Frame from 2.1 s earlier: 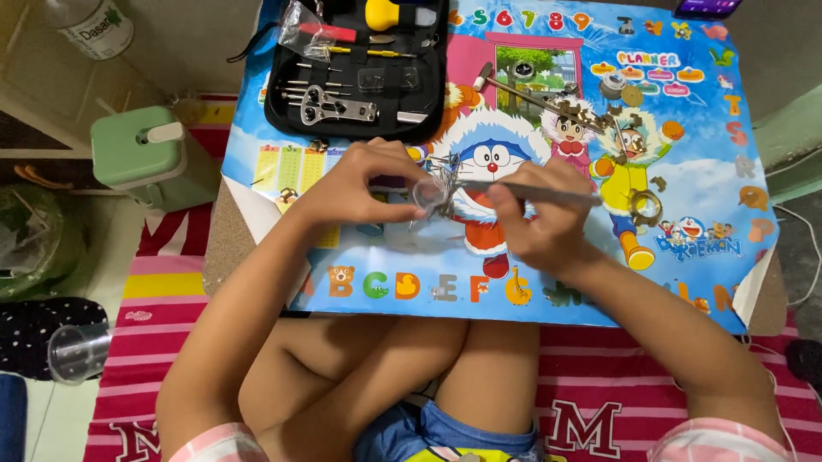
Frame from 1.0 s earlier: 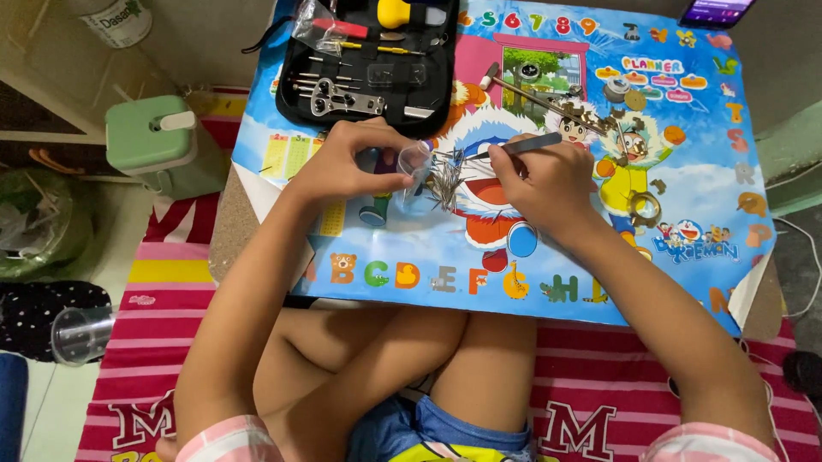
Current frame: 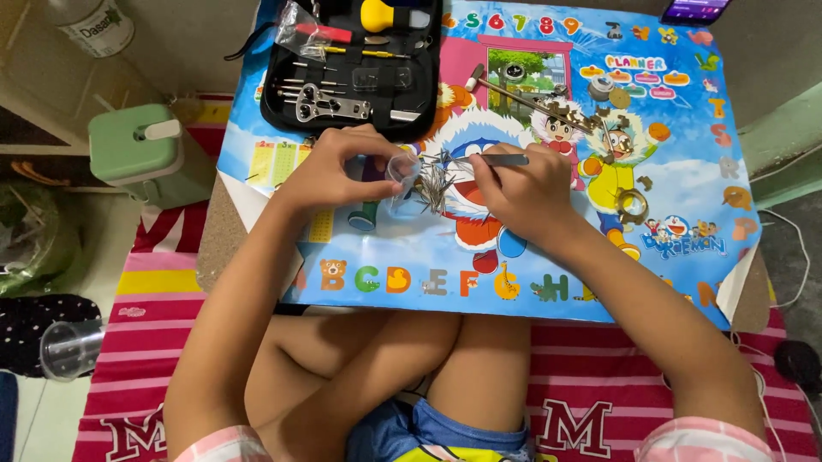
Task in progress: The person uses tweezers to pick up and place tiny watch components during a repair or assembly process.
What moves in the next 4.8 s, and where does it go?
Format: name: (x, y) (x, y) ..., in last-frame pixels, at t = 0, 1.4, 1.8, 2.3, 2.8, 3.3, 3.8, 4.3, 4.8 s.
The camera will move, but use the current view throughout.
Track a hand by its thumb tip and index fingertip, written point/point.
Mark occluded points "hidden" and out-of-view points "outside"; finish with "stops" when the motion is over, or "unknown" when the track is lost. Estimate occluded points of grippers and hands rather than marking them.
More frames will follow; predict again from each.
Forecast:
metal tweezers: (491, 160) (509, 290) (428, 427) outside (534, 384) (550, 221) (536, 229) (514, 226) (519, 220)
left hand: (399, 193)/(408, 168) (399, 199)/(406, 176) (396, 196)/(405, 170) (396, 192)/(401, 165) (392, 184)/(399, 154) (391, 189)/(401, 162) (395, 192)/(405, 163) stops
right hand: (476, 151)/(491, 172) (478, 246)/(481, 252) (519, 316)/(502, 297) (592, 310)/(597, 296) (496, 357)/(492, 329) (531, 213)/(524, 224) (516, 220)/(515, 235) (501, 217)/(503, 233) (499, 213)/(500, 224)

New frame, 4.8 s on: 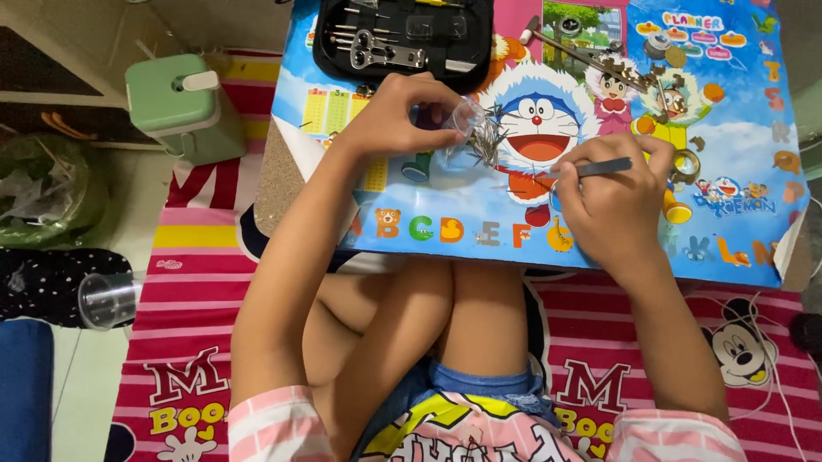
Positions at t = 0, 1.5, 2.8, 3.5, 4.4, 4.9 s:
metal tweezers: (586, 169) (545, 118) (556, 139) (551, 153) (565, 97) (592, 190)
right hand: (566, 161)/(564, 174) (534, 120)/(547, 134) (538, 164)/(544, 177) (542, 166)/(539, 179) (533, 101)/(518, 117) (570, 201)/(566, 199)

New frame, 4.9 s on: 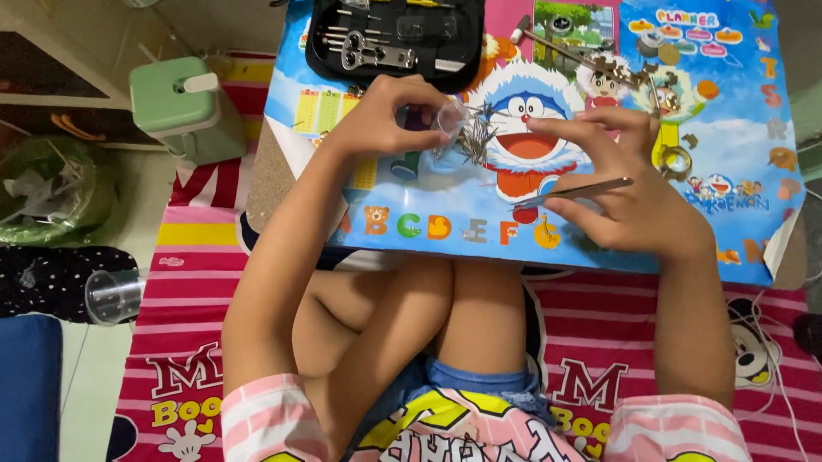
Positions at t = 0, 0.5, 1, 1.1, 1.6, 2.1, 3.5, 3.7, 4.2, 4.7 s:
metal tweezers: (573, 193) (583, 192) (586, 192) (586, 191) (573, 181) (562, 174) (499, 66) (526, 58) (554, 58) (531, 80)
small clear plastic vial: (448, 126) (446, 125) (447, 124) (447, 124) (447, 124) (446, 124) (440, 126) (442, 124) (435, 115) (432, 113)
left hand: (444, 144)/(455, 117) (444, 142)/(452, 115) (444, 140)/(453, 114) (444, 140)/(453, 115) (444, 141)/(453, 115) (443, 141)/(452, 115) (439, 141)/(447, 117) (437, 140)/(447, 116) (428, 135)/(442, 100) (427, 131)/(438, 99)
right hand: (551, 203)/(548, 201) (562, 207)/(564, 205) (564, 209)/(569, 205) (563, 210)/(570, 205) (557, 200)/(562, 193) (551, 192)/(520, 131) (485, 89)/(471, 70) (518, 80)/(491, 57) (541, 70)/(529, 45) (514, 91)/(508, 85)

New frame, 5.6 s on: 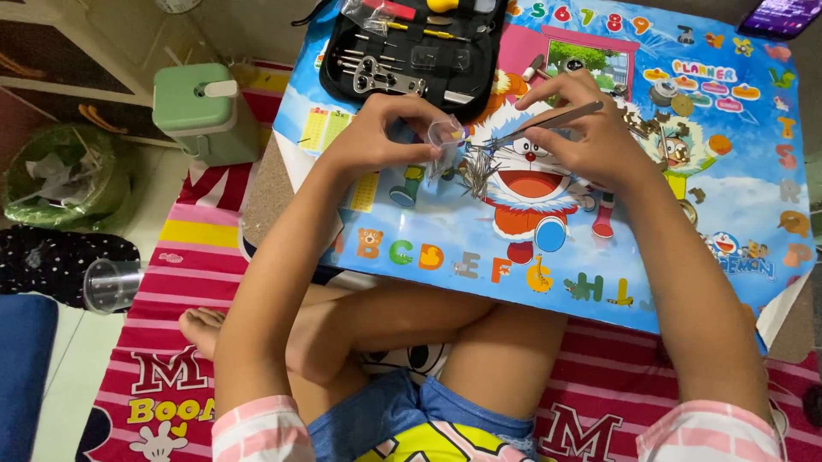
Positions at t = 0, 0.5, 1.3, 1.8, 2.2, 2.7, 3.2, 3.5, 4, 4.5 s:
metal tweezers: (545, 124) (544, 123) (554, 112) (568, 102) (560, 108) (562, 94) (548, 106) (553, 102) (556, 103) (560, 100)
right hand: (530, 138)/(522, 121) (530, 135)/(524, 110) (532, 115)/(537, 85) (551, 105)/(546, 111) (539, 115)/(532, 111) (547, 99)/(539, 101) (536, 116)/(528, 115) (535, 109)/(531, 109) (533, 111)/(517, 109) (540, 110)/(536, 112)

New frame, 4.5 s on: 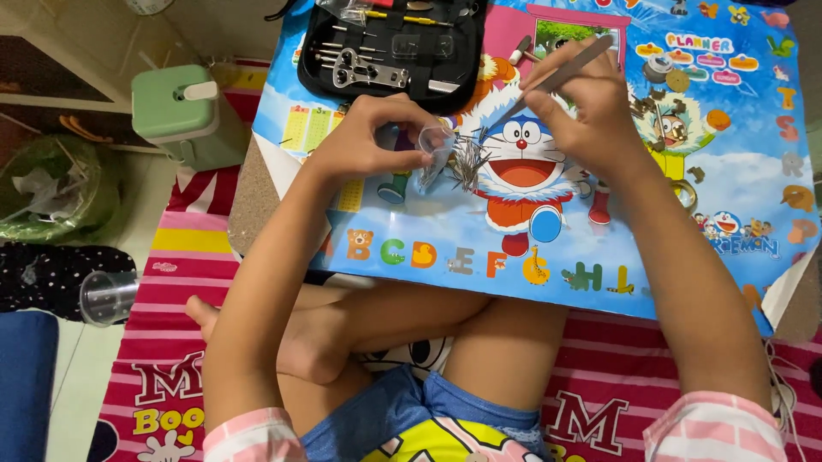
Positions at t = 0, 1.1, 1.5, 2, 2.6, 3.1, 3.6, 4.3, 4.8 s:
metal tweezers: (550, 83) (523, 99) (516, 107) (532, 90) (543, 81) (552, 90) (521, 103) (552, 84) (538, 103)
right hand: (529, 95)/(525, 97) (507, 102)/(512, 112) (498, 105)/(507, 122) (515, 101)/(511, 99) (523, 80)/(510, 96) (525, 96)/(512, 105) (502, 103)/(502, 114) (525, 85)/(517, 92) (506, 109)/(497, 117)

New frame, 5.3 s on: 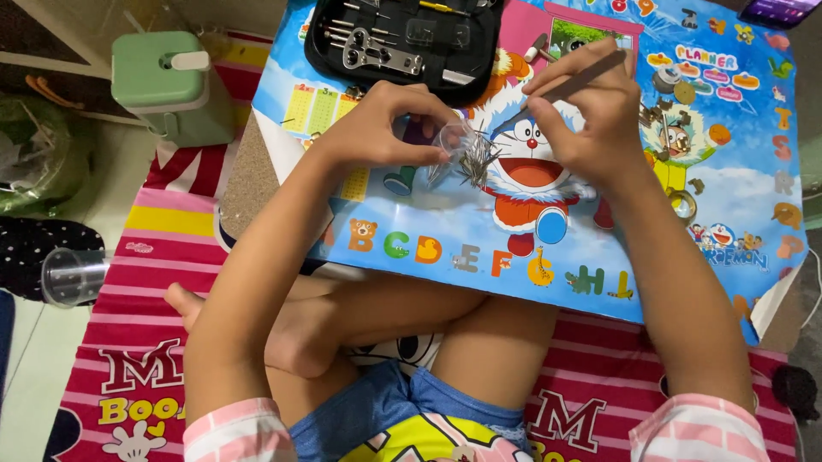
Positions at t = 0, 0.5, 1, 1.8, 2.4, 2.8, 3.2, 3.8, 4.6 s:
metal tweezers: (563, 90) (554, 92) (555, 92) (567, 91) (584, 97) (551, 142) (549, 176) (574, 174) (569, 185)
right hand: (532, 102)/(527, 104) (531, 106)/(527, 113) (532, 109)/(534, 110) (546, 102)/(546, 100) (544, 100)/(536, 109) (546, 172)/(557, 172) (556, 202)/(565, 198) (579, 202)/(585, 201) (567, 220)/(549, 213)

